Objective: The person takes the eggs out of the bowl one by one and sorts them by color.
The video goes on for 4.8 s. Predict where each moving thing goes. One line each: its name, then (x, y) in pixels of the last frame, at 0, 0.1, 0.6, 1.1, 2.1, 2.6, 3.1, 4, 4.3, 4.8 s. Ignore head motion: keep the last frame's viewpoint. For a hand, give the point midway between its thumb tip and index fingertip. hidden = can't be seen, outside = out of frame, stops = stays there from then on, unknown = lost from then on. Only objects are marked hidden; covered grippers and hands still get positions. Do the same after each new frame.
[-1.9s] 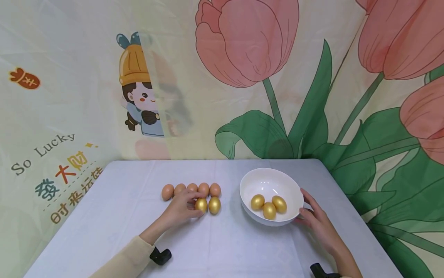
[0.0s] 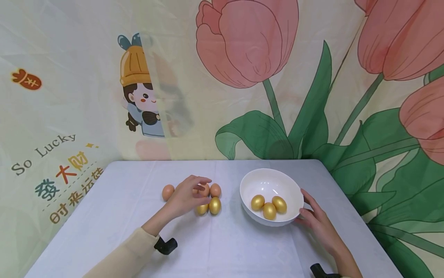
golden egg: (280, 205) (280, 205) (280, 205) (280, 205) (280, 205) (281, 204) (283, 205) (283, 198) (277, 191) (256, 183)
left hand: (209, 192) (212, 190) (235, 183) (257, 186) (278, 196) (280, 197) (284, 204) (285, 199) (278, 194) (259, 185)

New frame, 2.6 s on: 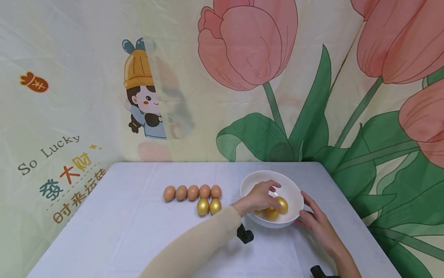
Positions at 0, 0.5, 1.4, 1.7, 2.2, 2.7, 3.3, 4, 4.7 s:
golden egg: (281, 205) (283, 207) (283, 199) (277, 192) (256, 185) (239, 183) (209, 187) (191, 197) (189, 205)
left hand: (280, 199) (284, 206) (285, 201) (278, 195) (259, 186) (241, 185) (210, 188) (191, 199) (190, 206)

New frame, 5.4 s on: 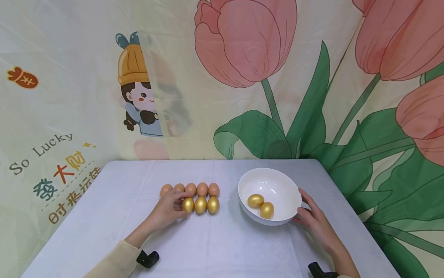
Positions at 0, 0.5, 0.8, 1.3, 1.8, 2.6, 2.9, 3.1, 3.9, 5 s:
golden egg: (266, 210) (266, 210) (266, 210) (266, 210) (266, 210) (266, 210) (266, 210) (266, 210) (269, 210) (275, 204)
left hand: (188, 205) (188, 205) (188, 205) (188, 195) (205, 187) (237, 184) (254, 189) (262, 194) (272, 208) (277, 207)

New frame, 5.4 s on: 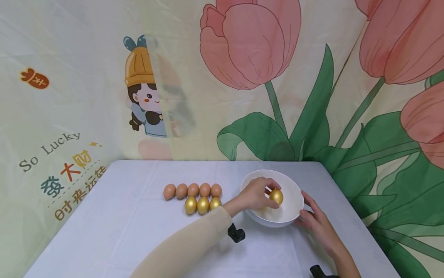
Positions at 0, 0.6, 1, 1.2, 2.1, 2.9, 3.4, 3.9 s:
golden egg: (276, 197) (262, 188) (246, 186) (237, 184) (189, 189) (178, 202) stops
left hand: (278, 200) (264, 190) (249, 187) (238, 185) (190, 190) (177, 202) (178, 206) (178, 206)

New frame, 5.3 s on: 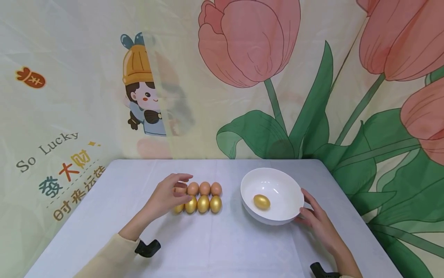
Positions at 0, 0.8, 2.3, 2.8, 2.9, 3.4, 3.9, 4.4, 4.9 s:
golden egg: (262, 202) (262, 202) (262, 202) (270, 195) (270, 193) (276, 199) (279, 204) (281, 205) (277, 193)
left hand: (190, 189) (236, 182) (268, 193) (272, 191) (273, 191) (276, 196) (280, 205) (282, 208) (278, 196)

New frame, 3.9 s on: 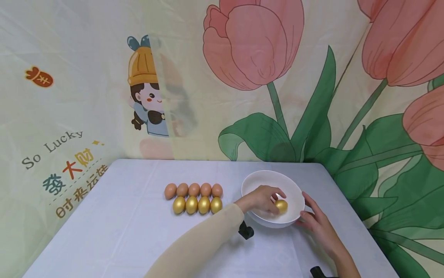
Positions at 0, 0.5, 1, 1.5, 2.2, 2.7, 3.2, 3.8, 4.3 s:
golden egg: (280, 206) (282, 208) (278, 195) (263, 185) (226, 182) (193, 185) (169, 194) (165, 201) (167, 204)
left hand: (281, 207) (282, 210) (279, 198) (264, 187) (226, 183) (194, 186) (169, 193) (164, 202) (165, 203)

